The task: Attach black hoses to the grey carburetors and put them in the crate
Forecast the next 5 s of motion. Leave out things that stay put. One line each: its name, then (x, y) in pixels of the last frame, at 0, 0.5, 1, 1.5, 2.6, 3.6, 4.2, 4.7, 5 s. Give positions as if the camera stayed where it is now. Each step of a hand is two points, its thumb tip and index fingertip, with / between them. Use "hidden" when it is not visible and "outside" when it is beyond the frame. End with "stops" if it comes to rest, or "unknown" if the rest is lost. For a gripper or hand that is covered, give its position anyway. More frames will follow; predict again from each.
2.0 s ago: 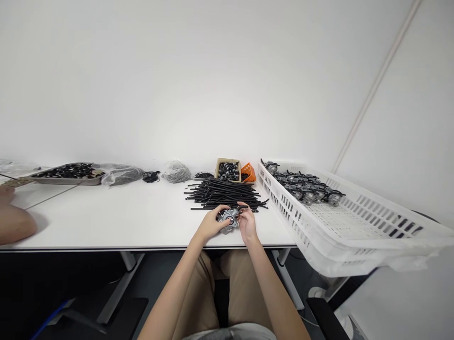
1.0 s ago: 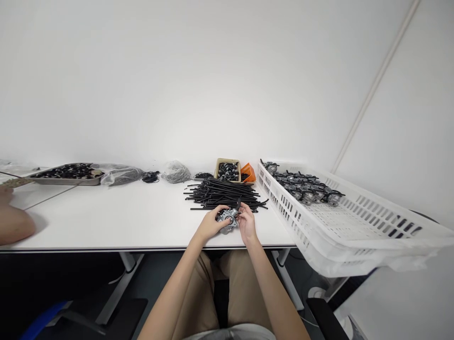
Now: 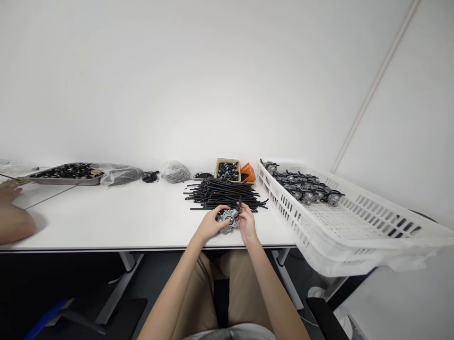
right hand: (240, 215)/(239, 204) (239, 214)/(238, 204) (236, 211)/(240, 203) (236, 211)/(240, 201) (237, 208)/(238, 204) (238, 207)/(239, 205) (246, 208)/(243, 204) (246, 206)/(239, 204) (234, 208)/(236, 201)

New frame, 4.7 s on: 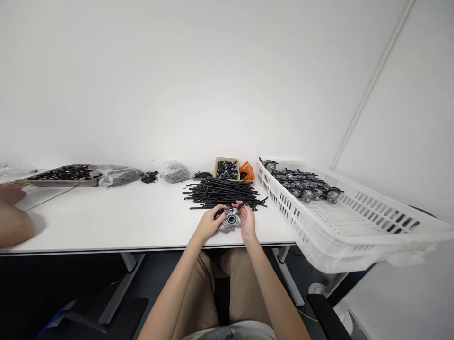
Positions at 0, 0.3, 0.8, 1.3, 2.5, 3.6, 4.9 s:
long black hose: hidden hidden hidden hidden (254, 175) (262, 237) (252, 278)
metal cap with short black tube: (239, 207) (238, 208) (226, 206) (232, 207) (231, 207) (230, 206) (228, 205)
right hand: (245, 205)/(238, 202) (233, 207)/(235, 199) (223, 219)/(227, 201) (242, 205)/(241, 200) (250, 205)/(253, 200) (231, 234)/(231, 238) (227, 236)/(226, 240)

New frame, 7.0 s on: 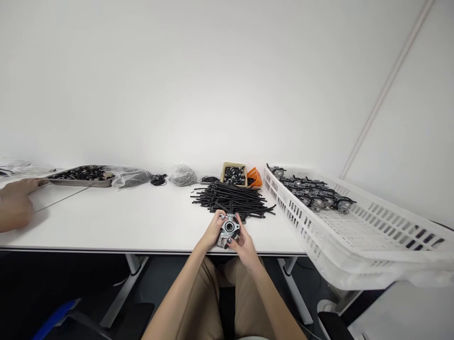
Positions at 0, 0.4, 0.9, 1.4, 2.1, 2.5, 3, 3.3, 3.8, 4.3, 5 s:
grey carburetor: (228, 230) (230, 230) (232, 227) (237, 226) (232, 227) (226, 218) stops
long black hose: (234, 234) (235, 235) (228, 216) (225, 218) (223, 222) (218, 215) stops
metal cap with short black tube: (231, 210) (233, 209) (236, 210) (244, 208) (236, 207) (228, 204) stops
left hand: (226, 217)/(225, 217) (228, 216)/(228, 216) (223, 212)/(231, 215) (226, 218)/(237, 214) (229, 224)/(233, 206) (232, 220)/(224, 207) stops
right hand: (229, 239)/(236, 213) (229, 242)/(232, 217) (232, 234)/(236, 217) (245, 225)/(241, 219) (234, 235)/(236, 213) (238, 221)/(238, 217) (232, 227)/(233, 229) stops

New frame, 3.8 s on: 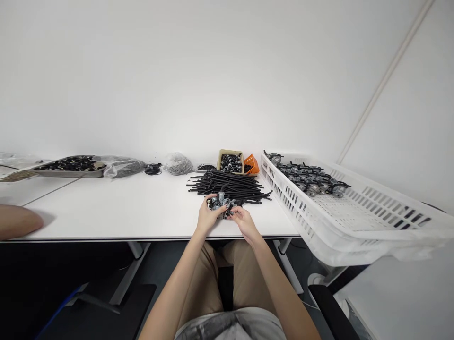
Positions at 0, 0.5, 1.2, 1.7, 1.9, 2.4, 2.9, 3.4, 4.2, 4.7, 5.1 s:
grey carburetor: (221, 204) (220, 206) (221, 205) (220, 208) (221, 211) (221, 214) (221, 214) (219, 205) (349, 187) (312, 192) (312, 192)
long black hose: (213, 202) (213, 204) (212, 203) (214, 211) (214, 215) (215, 218) (215, 218) (213, 207) (338, 188) hidden hidden
right hand: (229, 213)/(231, 213) (228, 213)/(229, 212) (228, 214)/(229, 214) (233, 205)/(234, 205) (230, 192)/(227, 190) (224, 196)/(224, 191) (226, 196)/(225, 189) (218, 211)/(224, 192) (347, 191)/(347, 178) (309, 196)/(307, 187) (307, 190)/(310, 184)

